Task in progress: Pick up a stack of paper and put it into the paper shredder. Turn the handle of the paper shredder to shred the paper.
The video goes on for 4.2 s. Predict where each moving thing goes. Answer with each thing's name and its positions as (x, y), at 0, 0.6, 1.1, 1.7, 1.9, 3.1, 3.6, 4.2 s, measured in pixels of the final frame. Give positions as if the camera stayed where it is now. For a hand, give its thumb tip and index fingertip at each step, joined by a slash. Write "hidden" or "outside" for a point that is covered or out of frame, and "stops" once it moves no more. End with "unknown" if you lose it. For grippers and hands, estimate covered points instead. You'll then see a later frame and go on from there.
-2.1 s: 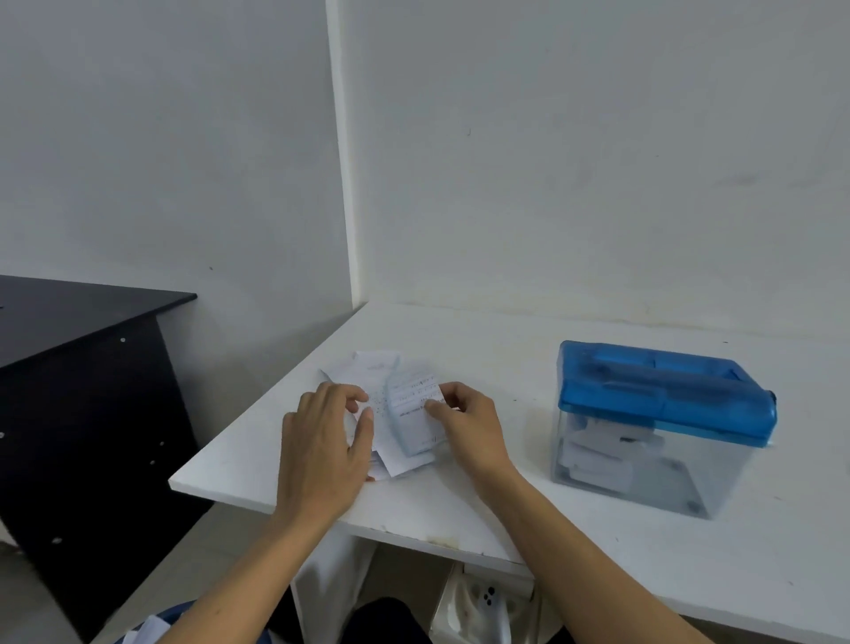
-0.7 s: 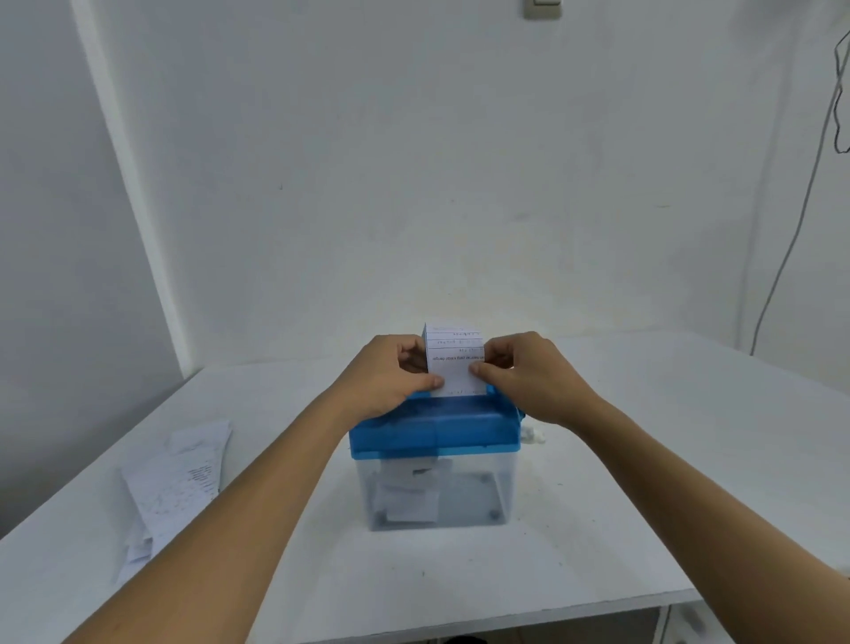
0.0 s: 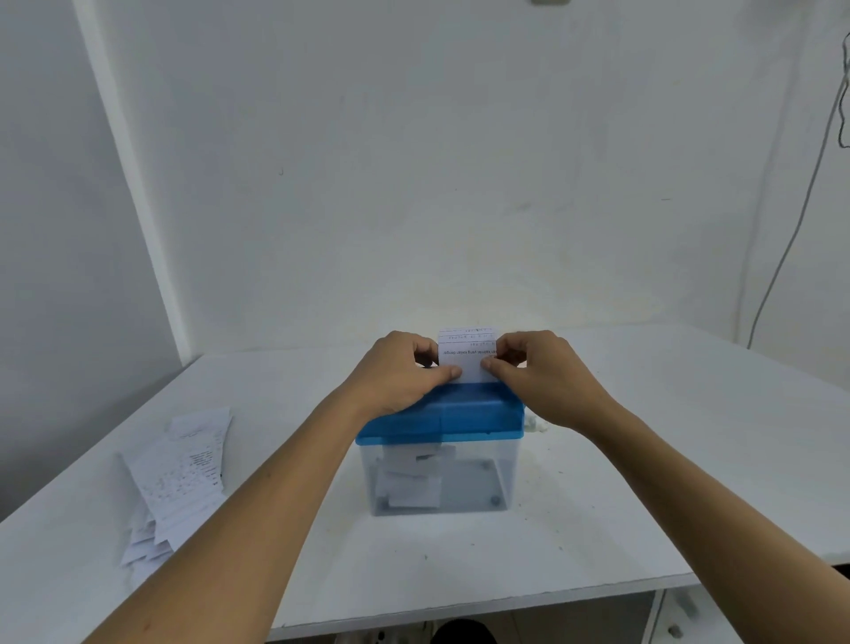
stack of blue-edged paper slips: (467, 356) (473, 363) (471, 371) (465, 384) stops
blue shredder crank with white knob: (531, 420) (525, 416) (527, 433) (539, 419) (528, 405) (546, 440) (547, 380) (537, 395)
left hand: (459, 367)/(458, 363) (456, 371)/(458, 356) (501, 389)/(450, 364) (509, 395)/(457, 370) (514, 395)/(462, 370) (515, 417)/(464, 382) (512, 415)/(459, 380) (514, 418)/(466, 385)
right hand: (484, 352)/(484, 367) (520, 458)/(501, 427) (507, 466)/(514, 452) (539, 454)/(573, 456) (518, 401)/(565, 423) (539, 433)/(561, 477) (535, 340)/(552, 380) (518, 355)/(532, 386)

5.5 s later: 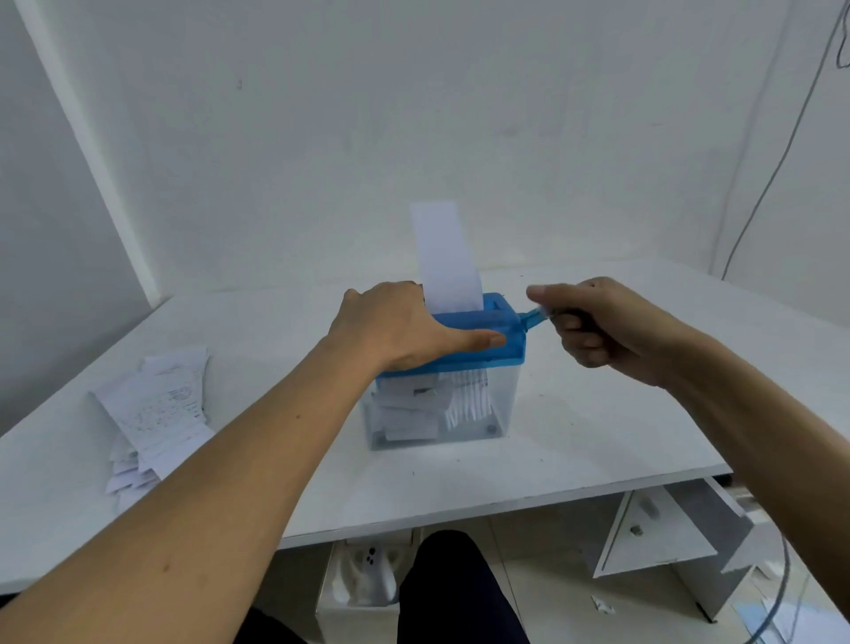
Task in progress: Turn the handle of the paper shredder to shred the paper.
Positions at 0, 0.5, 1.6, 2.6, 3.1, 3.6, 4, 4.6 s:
blue shredder crank with white knob: (539, 316) (529, 325) (538, 300) (531, 371) (545, 337) (535, 287) (525, 304) (531, 367)
left hand: (503, 332)/(436, 320) (506, 336)/(449, 321) (506, 342)/(446, 315) (496, 343)/(449, 316) (502, 348)/(443, 324) (501, 348)/(449, 320) (503, 347)/(447, 324) (506, 344)/(456, 327)
right hand: (526, 288)/(574, 310) (514, 336)/(507, 342) (536, 260)/(544, 297) (527, 352)/(522, 395) (534, 325)/(571, 369) (526, 233)/(524, 274) (508, 259)/(529, 286) (524, 364)/(529, 385)

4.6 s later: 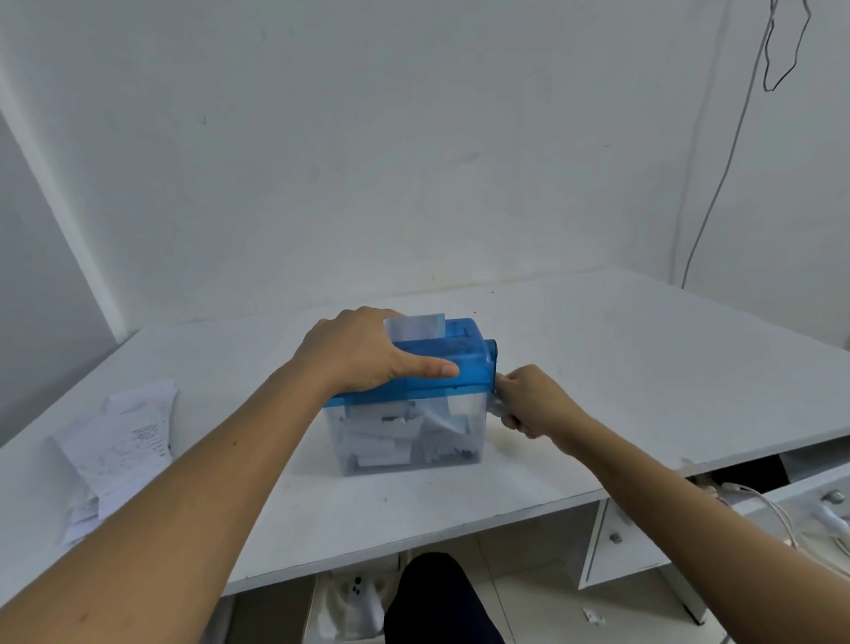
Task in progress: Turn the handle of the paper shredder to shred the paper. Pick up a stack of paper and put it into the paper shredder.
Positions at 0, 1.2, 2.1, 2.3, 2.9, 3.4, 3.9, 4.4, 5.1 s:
stack of handwritten white paper slips: (118, 447) (118, 447) (118, 447) (118, 447) (118, 447) (118, 447) (112, 457) (131, 449) (148, 449)
blue shredder crank with white knob: (494, 385) (494, 319) (498, 385) (498, 389) (503, 401) stops
left hand: (465, 367)/(420, 350) (463, 367)/(413, 318) (461, 366)/(416, 320) (460, 365)/(416, 322) (400, 282)/(376, 286) (110, 409)/(126, 396) (104, 481)/(94, 471) (120, 479)/(96, 487) (127, 478)/(111, 459)
right hand: (491, 382)/(496, 402) (481, 270)/(501, 313) (497, 401)/(491, 408) (495, 384)/(488, 399) (411, 284)/(414, 292) (210, 366)/(200, 371) (142, 475)/(180, 451) (175, 450)/(189, 453) (169, 447)/(183, 450)

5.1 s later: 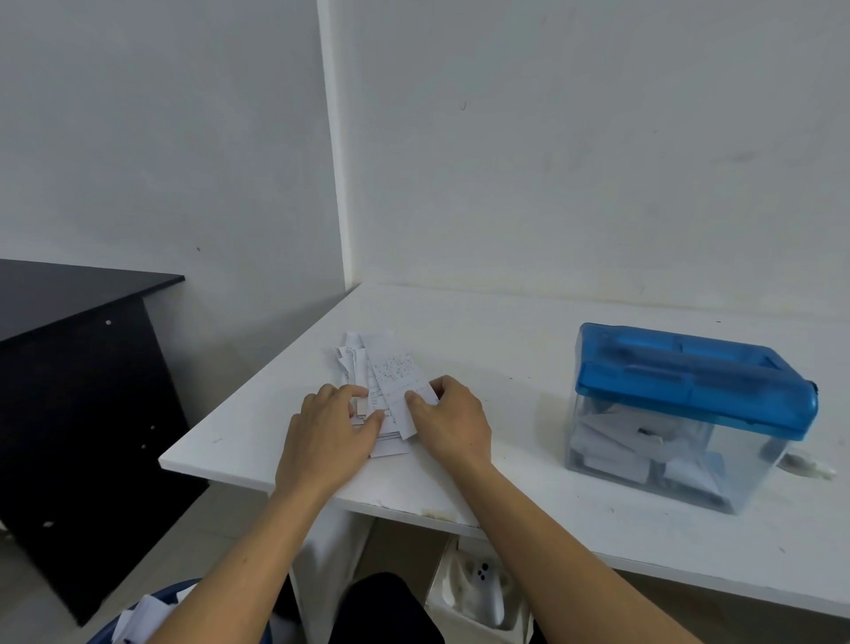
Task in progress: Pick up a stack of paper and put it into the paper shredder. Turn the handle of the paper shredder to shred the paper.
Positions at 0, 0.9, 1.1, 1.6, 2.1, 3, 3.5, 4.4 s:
stack of handwritten white paper slips: (401, 385) (431, 377) (428, 377) (458, 311) (577, 251) (702, 250) (692, 259) (688, 272)
blue shredder crank with white knob: (797, 462) (797, 462) (797, 462) (797, 462) (797, 462) (797, 462) (797, 462) (790, 445)
left hand: (379, 403)/(366, 384) (374, 388)/(373, 383) (400, 367)/(409, 377) (449, 333)/(458, 326) (541, 249)/(555, 245) (644, 316)/(644, 298) (637, 330)/(634, 302) (648, 325)/(646, 307)
right hand: (412, 388)/(418, 394) (440, 387)/(430, 373) (439, 386)/(428, 370) (470, 334)/(454, 315) (572, 269)/(555, 257) (672, 317)/(659, 299) (667, 319)/(650, 305) (790, 496)/(751, 441)

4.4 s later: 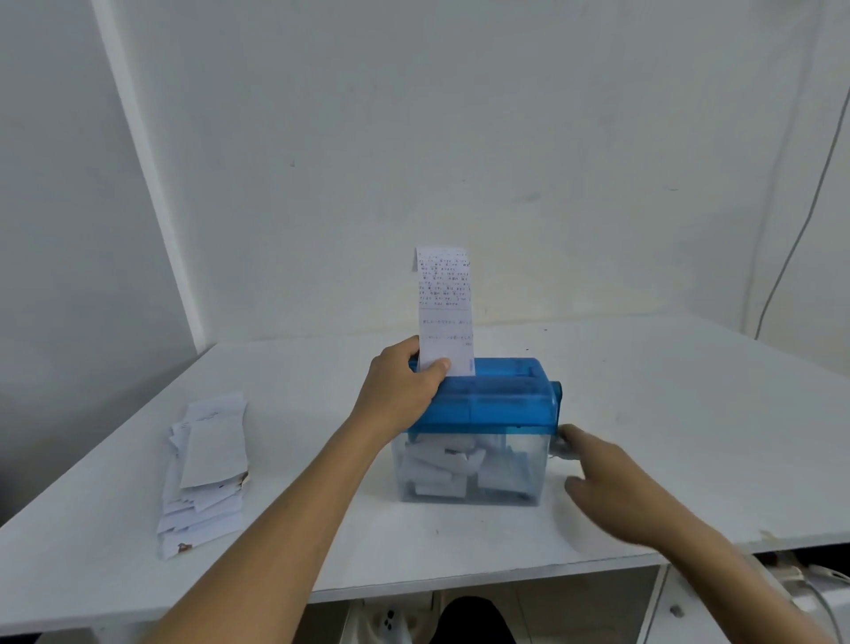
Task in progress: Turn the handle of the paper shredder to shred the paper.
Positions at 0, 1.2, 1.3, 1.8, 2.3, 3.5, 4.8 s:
stack of handwritten white paper slips: (445, 311) (431, 316) (438, 311) (441, 361) stops
blue shredder crank with white knob: (558, 436) (563, 382) (557, 387) (563, 370) (560, 394) (557, 357) (566, 354)
left hand: (443, 354)/(444, 338) (491, 373)/(451, 342) (495, 380)/(453, 344) (495, 379)/(457, 342) (490, 386)/(457, 344) (488, 393)/(457, 354) (488, 391)/(456, 346)
right hand: (569, 476)/(540, 437) (567, 391)/(592, 391) (570, 383)/(598, 375) (536, 312)/(569, 339) (541, 398)/(536, 407) (549, 309)/(552, 330) (567, 293)/(569, 323)

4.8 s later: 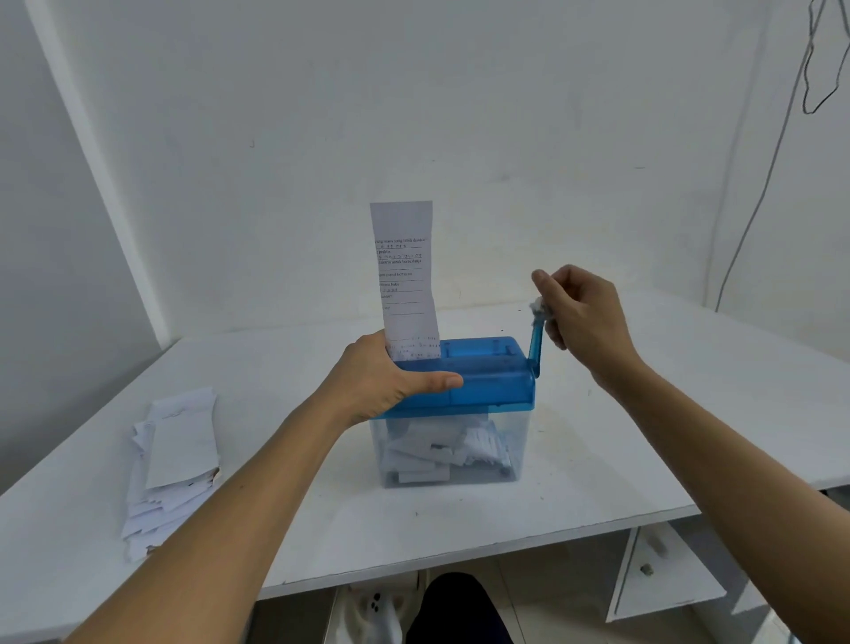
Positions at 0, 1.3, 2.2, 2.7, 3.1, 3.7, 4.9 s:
blue shredder crank with white knob: (538, 331) (548, 354) (537, 403) (547, 354) (527, 336) (540, 409) (524, 400)
left hand: (462, 371)/(429, 328) (461, 371)/(426, 328) (462, 369)/(427, 331) (461, 372)/(424, 331) (462, 374)/(427, 338) (463, 372)/(432, 341) (438, 401)/(415, 334)
right hand: (537, 270)/(541, 301) (558, 322)/(553, 357) (534, 410)/(535, 424) (556, 308)/(547, 360) (523, 285)/(531, 315) (554, 426)/(557, 450) (520, 375)/(530, 432)

